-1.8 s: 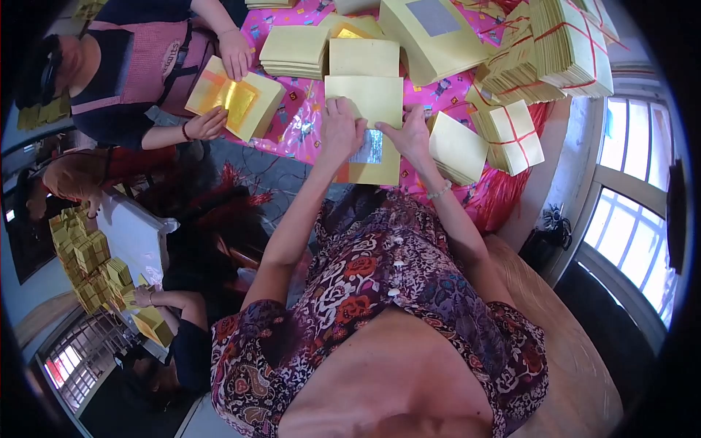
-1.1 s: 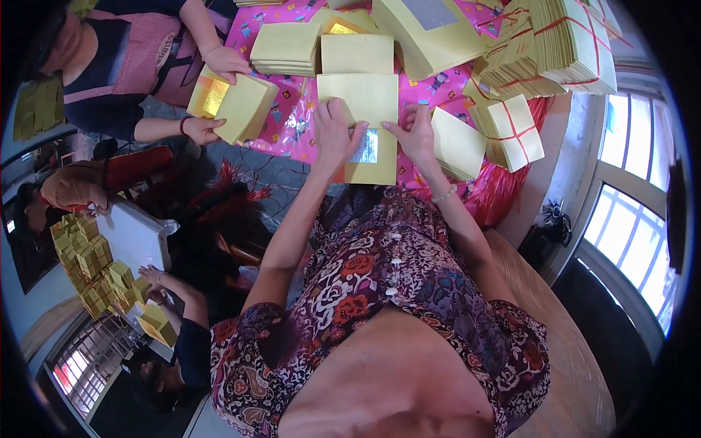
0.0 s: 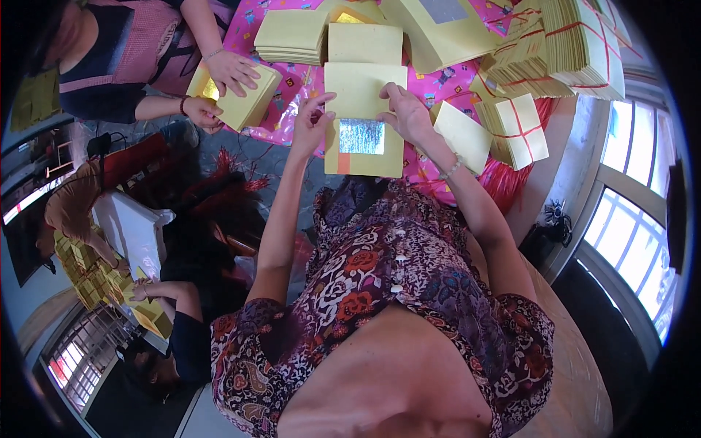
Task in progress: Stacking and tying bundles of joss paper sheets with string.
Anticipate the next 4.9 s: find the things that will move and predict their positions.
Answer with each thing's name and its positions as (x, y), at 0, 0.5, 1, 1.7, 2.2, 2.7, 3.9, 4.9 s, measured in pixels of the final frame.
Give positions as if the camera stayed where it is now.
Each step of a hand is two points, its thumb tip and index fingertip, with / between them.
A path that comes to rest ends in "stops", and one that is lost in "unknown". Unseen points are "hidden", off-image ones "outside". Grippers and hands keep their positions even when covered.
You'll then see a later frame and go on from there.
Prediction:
folded yellow joss paper: (365, 91) (363, 91) (363, 89) (365, 80) (445, 121) (445, 130) (453, 129) (453, 129)
yellow joss paper with silver foil: (364, 134) (364, 134) (364, 134) (364, 134) (364, 134) (364, 134) (364, 134) (345, 122)
left hand: (333, 116)/(331, 96) (330, 113)/(327, 94) (330, 111)/(327, 91) (332, 90)/(317, 73) (413, 119)/(411, 97) (417, 126)/(410, 110) (390, 108)/(394, 96) (337, 154)/(339, 143)
right hand: (380, 118)/(385, 97) (384, 117)/(387, 100) (389, 119)/(390, 97) (386, 112)/(396, 89) (464, 144)/(474, 134) (458, 150)/(469, 142) (473, 139)/(479, 133) (386, 154)/(389, 144)

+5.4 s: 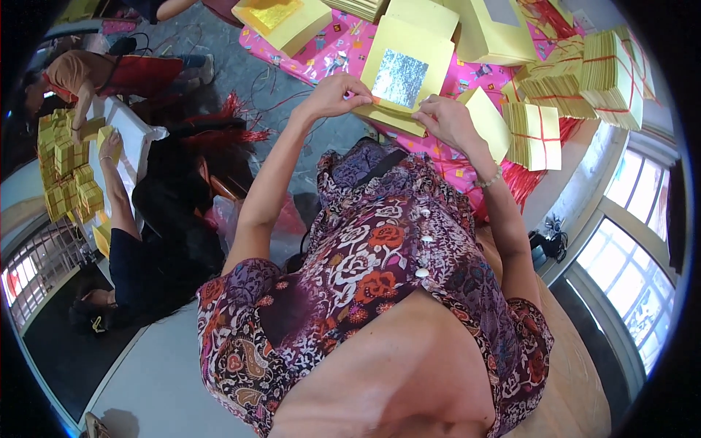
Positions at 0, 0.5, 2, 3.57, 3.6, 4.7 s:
yellow joss paper with silver foil: (403, 71) (402, 71) (414, 53) stops
left hand: (370, 101)/(369, 100) (367, 101)/(366, 100) (372, 61)/(364, 50) (383, 63)/(384, 53) (385, 63)/(384, 53) (404, 75)/(388, 54)
right hand: (418, 115)/(424, 116) (415, 115)/(420, 115) (429, 78)/(438, 83) (427, 74)/(439, 78) (426, 74)/(440, 76) (423, 87)/(431, 88)

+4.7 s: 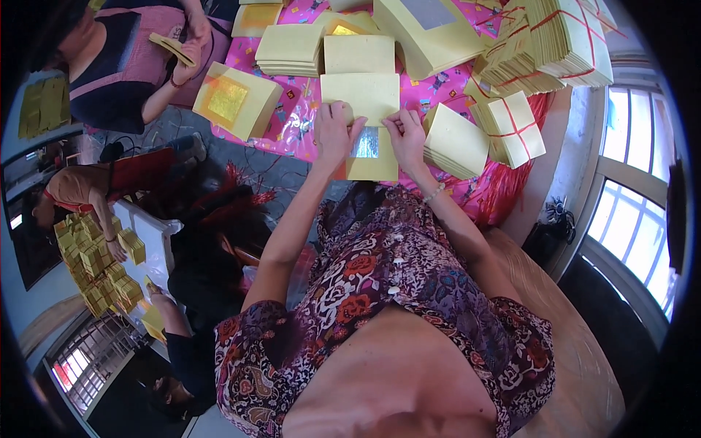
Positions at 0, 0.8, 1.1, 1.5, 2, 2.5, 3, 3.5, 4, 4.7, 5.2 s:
yellow joss paper with silver foil: (360, 100) (362, 99) (364, 99) (362, 100) (363, 100) (362, 98) (358, 93) (352, 90) (438, 111) (442, 136) (446, 136)
left hand: (364, 120)/(343, 105) (363, 118)/(345, 104) (344, 120)/(335, 108) (335, 123)/(337, 113) (336, 122)/(338, 112) (346, 120)/(341, 109) (355, 122)/(344, 109) (332, 95)/(313, 84) (416, 113)/(410, 89) (421, 135)/(411, 118) (426, 138)/(415, 116)
right hand: (385, 123)/(392, 122) (372, 123)/(378, 113) (374, 124)/(380, 113) (377, 126)/(380, 116) (391, 124)/(393, 120) (370, 125)/(391, 111) (368, 126)/(385, 102) (366, 118)/(376, 104) (465, 141)/(472, 133) (464, 159)/(470, 154) (458, 154)/(465, 143)

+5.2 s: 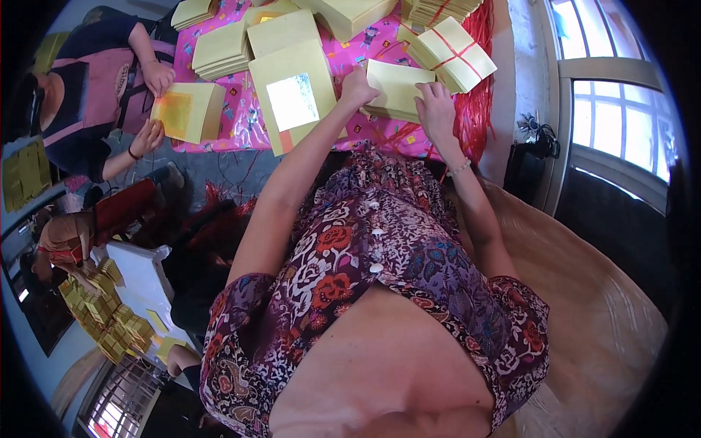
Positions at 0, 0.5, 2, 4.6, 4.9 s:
left hand: (379, 93)/(363, 76) (397, 109)/(390, 92) (405, 123)/(396, 110) (400, 125)/(388, 110) (399, 124)/(389, 109)
right hand: (417, 100)/(420, 87) (403, 109)/(408, 90) (417, 108)/(421, 93) stops

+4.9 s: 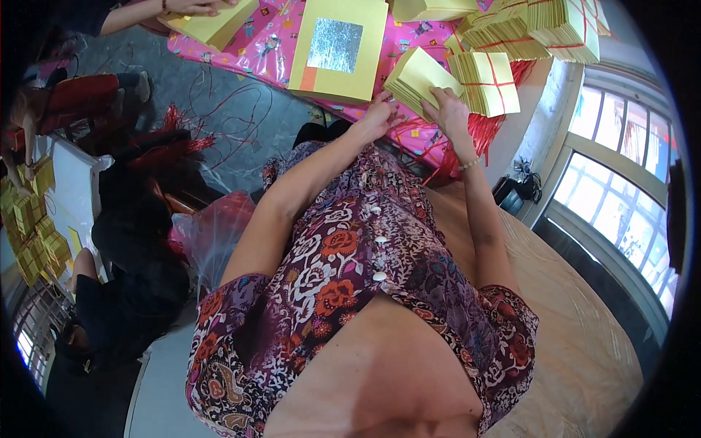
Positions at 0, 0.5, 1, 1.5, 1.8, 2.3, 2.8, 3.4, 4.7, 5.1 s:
thick stack of folded yellow joss paper: hidden hidden hidden outside outside outside outside outside outside (438, 13)
left hand: (397, 111)/(391, 91) (400, 110)/(396, 92) (401, 108)/(396, 90) (410, 91)/(393, 72) (406, 83)/(369, 82) (397, 83)/(360, 78) (369, 73)/(374, 56) outside outside (401, 43)/outside
right hand: (423, 101)/(432, 90) (424, 103)/(433, 91) (424, 102)/(432, 90) (420, 100)/(429, 89) (433, 95)/(456, 92) (416, 91)/(425, 85) (457, 99)/(477, 99) outside outside (486, 27)/(455, 12)

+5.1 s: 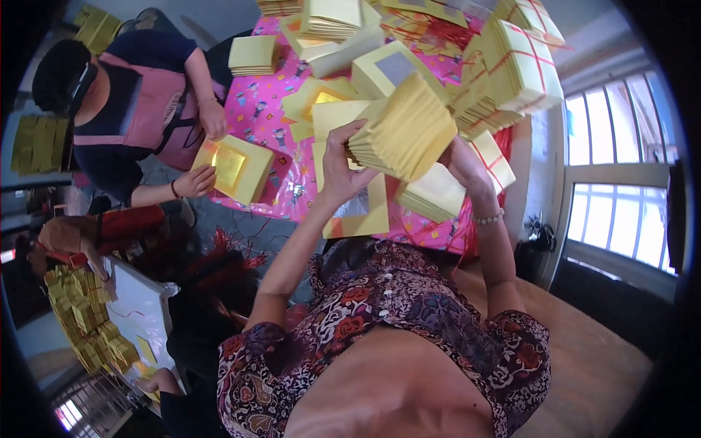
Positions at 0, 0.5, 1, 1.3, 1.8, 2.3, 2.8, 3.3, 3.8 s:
thick stack of folded yellow joss paper: (403, 131) (427, 206) (439, 220) (444, 193) (450, 166) (436, 180) (424, 186) stops
left hand: (384, 163)/(356, 131) (397, 199)/(415, 190) (397, 221)/(427, 200) (411, 193)/(417, 182) (431, 189)/(451, 190) (409, 203)/(409, 206) (410, 209)/(411, 209) (411, 210)/(410, 211) (417, 210)/(412, 205)
right hand: (441, 125)/(421, 124) (438, 164)/(427, 144) (454, 176)/(427, 165) (427, 128)/(408, 123) (470, 161)/(451, 155) (433, 162)/(420, 156) (419, 176)/(409, 167) (419, 177)/(413, 173) (418, 177)/(416, 177)

